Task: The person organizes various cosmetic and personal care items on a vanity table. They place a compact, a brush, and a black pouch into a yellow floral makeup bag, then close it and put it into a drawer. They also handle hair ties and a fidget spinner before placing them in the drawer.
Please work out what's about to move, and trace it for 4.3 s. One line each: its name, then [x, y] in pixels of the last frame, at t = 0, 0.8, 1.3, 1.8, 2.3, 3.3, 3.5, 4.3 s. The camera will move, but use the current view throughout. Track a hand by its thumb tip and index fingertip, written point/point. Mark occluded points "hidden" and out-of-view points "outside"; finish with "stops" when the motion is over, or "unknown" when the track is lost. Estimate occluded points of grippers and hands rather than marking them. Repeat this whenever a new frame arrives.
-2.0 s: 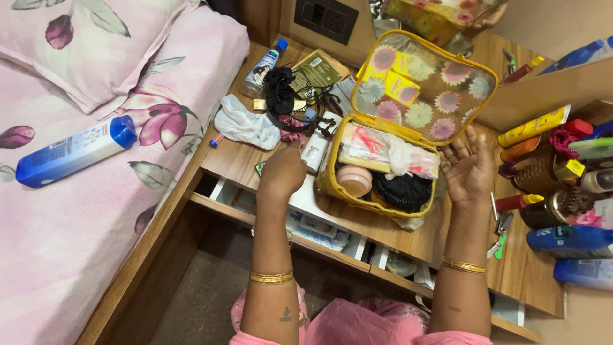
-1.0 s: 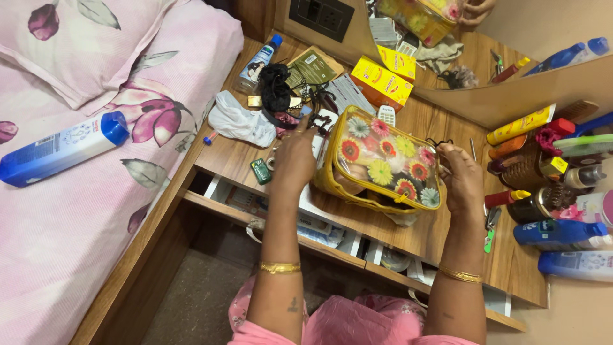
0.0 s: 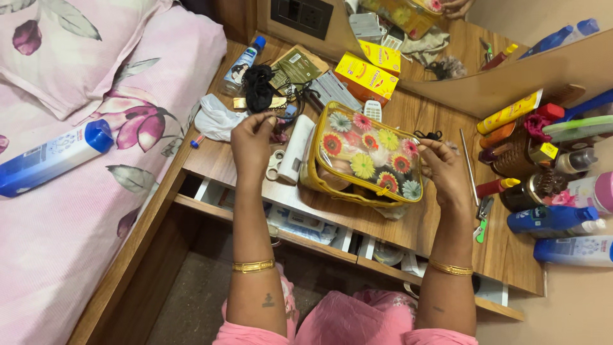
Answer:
brown beaded hair tie: [276, 127] [316, 158] [337, 159] [340, 153] [335, 144] [336, 163] [341, 149] [378, 155]
left hand: [273, 118]/[276, 115] [306, 142]/[321, 143] [311, 142]/[325, 136] [293, 123]/[308, 126] [278, 113]/[296, 117] [285, 125]/[295, 126] [305, 141]/[306, 125] [316, 139]/[310, 121]
right hand: [422, 147]/[420, 143] [361, 158]/[362, 135] [382, 149]/[373, 161] [393, 140]/[379, 161] [398, 135]/[381, 158] [408, 141]/[386, 180] [410, 142]/[383, 165] [410, 145]/[393, 147]

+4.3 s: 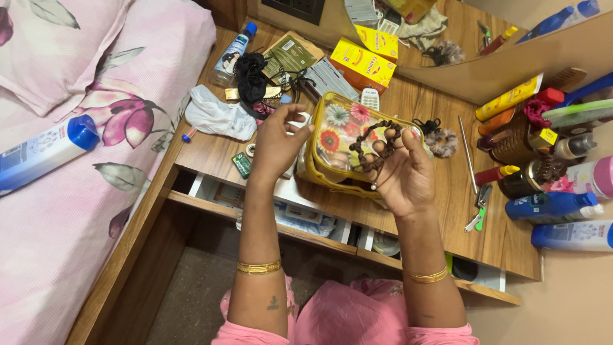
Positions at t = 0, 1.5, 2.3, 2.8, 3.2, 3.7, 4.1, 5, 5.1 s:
brown beaded hair tie: [377, 145] [341, 135] [317, 130] [342, 161] [344, 158] [348, 143] [344, 140] [362, 136] [359, 129]
left hand: [312, 129]/[305, 109] [335, 139]/[343, 142] [301, 116]/[314, 128] [339, 145]/[341, 165] [333, 143]/[345, 158] [333, 137]/[346, 130] [332, 135]/[344, 137] [313, 131]/[368, 132] [308, 123]/[364, 123]
right hand: [411, 134]/[392, 137] [360, 155]/[357, 140] [364, 151]/[355, 145] [354, 160]/[346, 142] [355, 159]/[348, 146] [359, 146]/[355, 141] [357, 147]/[344, 142] [353, 151]/[347, 148] [361, 148]/[345, 153]

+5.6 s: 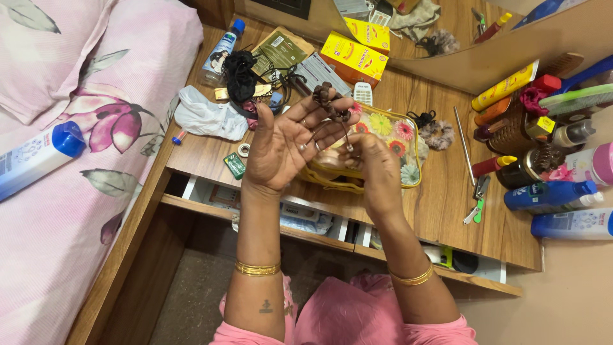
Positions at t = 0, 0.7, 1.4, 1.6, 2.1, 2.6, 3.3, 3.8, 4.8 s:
yellow floral makeup bag: [362, 142] [359, 140] [365, 143] [364, 140] [364, 141] [364, 141] [364, 147] [379, 136] [477, 169]
brown beaded hair tie: [330, 103] [355, 163] [365, 149] [363, 167] [388, 165] [420, 165] [462, 167] stops
left hand: [254, 104]/[333, 92] [347, 163]/[358, 165] [364, 157]/[376, 149] [363, 172]/[372, 168] [374, 168]/[393, 151] [304, 109]/[282, 88] [331, 139]/[313, 131] [334, 134]/[324, 107] [359, 244]/[339, 233]
right hand: [371, 138]/[349, 140] [376, 178]/[375, 140] [395, 149]/[409, 129] [392, 162]/[399, 135] [408, 164]/[402, 148] [439, 146]/[454, 132] [402, 153]/[387, 155] [425, 165]/[406, 153] [504, 215]/[495, 191]

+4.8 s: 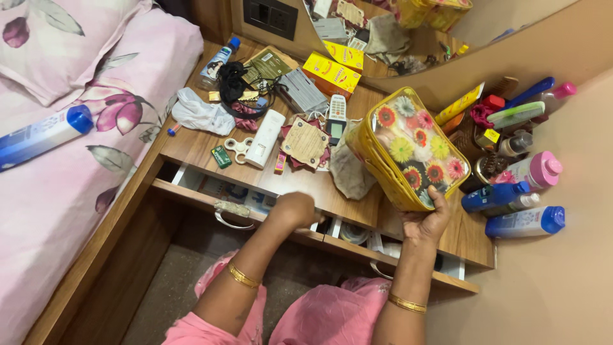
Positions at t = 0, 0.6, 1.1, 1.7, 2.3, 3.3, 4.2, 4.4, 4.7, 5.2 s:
yellow floral makeup bag: [407, 149] [415, 151] [410, 154] [370, 168] [232, 250] [244, 228] [247, 229] [245, 230] [240, 234] [242, 239]
white drawer with wooden front: [239, 201] [243, 208] [242, 222] [225, 248] [211, 275] stops
red star-shaped compact mirror with beige back: [306, 143] [306, 143] [306, 143] [306, 143] [306, 143] [306, 143] [302, 133] [303, 128] [328, 122] [280, 233]
left hand: [321, 221]/[305, 214] [289, 241]/[287, 238] [285, 267]/[284, 263] [268, 311]/[269, 306] outside [213, 230]/[198, 218] [217, 234]/[205, 224] [216, 234]/[203, 223] [212, 232]/[205, 218] [214, 210]/[215, 192]
right hand: [432, 189]/[429, 173] [439, 192]/[437, 174] [435, 192]/[434, 176] [405, 203]/[403, 183] [282, 259]/[273, 248] [271, 245]/[283, 224] [280, 168]/[284, 137] [279, 150]/[282, 134] [317, 135]/[313, 128] [286, 238]/[277, 230]

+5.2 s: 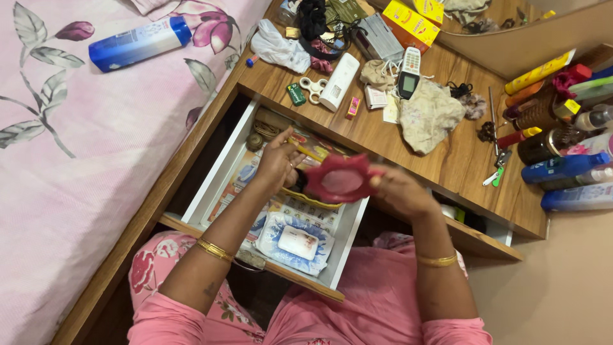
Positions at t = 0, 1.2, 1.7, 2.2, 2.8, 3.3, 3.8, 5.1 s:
yellow floral makeup bag: [321, 174] [321, 166] [319, 168] [319, 166] [320, 169] [323, 167] [329, 167] [328, 163]
left hand: [295, 144]/[292, 128] [286, 169]/[280, 158] [289, 173]/[274, 160] [283, 166]/[272, 163] [286, 179]/[271, 170] [287, 172]/[278, 162] [287, 169]/[283, 163] [301, 170]/[280, 156]
right hand: [374, 176]/[361, 170] [314, 217]/[305, 206] [328, 227]/[319, 185] [301, 197]/[306, 178] [306, 205]/[306, 191] [311, 201]/[305, 172] [315, 200]/[311, 170] [319, 195]/[318, 152]

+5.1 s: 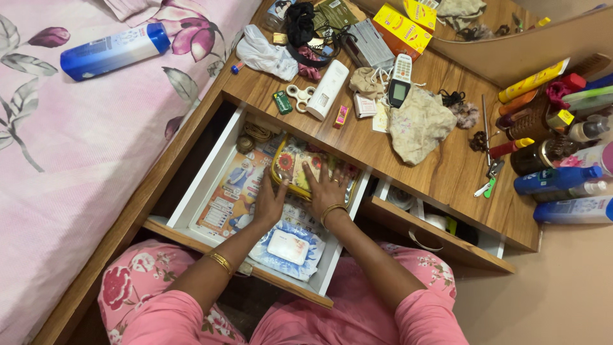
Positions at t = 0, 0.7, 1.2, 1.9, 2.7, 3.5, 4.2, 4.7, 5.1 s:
grey rectangular box: [368, 46] [368, 46] [368, 46] [368, 46] [368, 46] [368, 46] [361, 40] [382, 59] [248, 188]
left hand: [287, 180]/[267, 165] [291, 185]/[268, 161] [303, 204]/[296, 170] [286, 206]/[296, 172] [282, 181]/[296, 152] [283, 171]/[294, 147] [283, 170]/[295, 145] [260, 158]/[266, 132] [228, 147]/[227, 123]
right hand: [306, 206]/[305, 162] [304, 212]/[307, 164] [305, 224]/[308, 177] [306, 209]/[306, 175] [338, 129]/[342, 117] [385, 54]/[398, 43] [357, 62]/[381, 28] [373, 88]/[406, 51] [253, 207]/[268, 176]

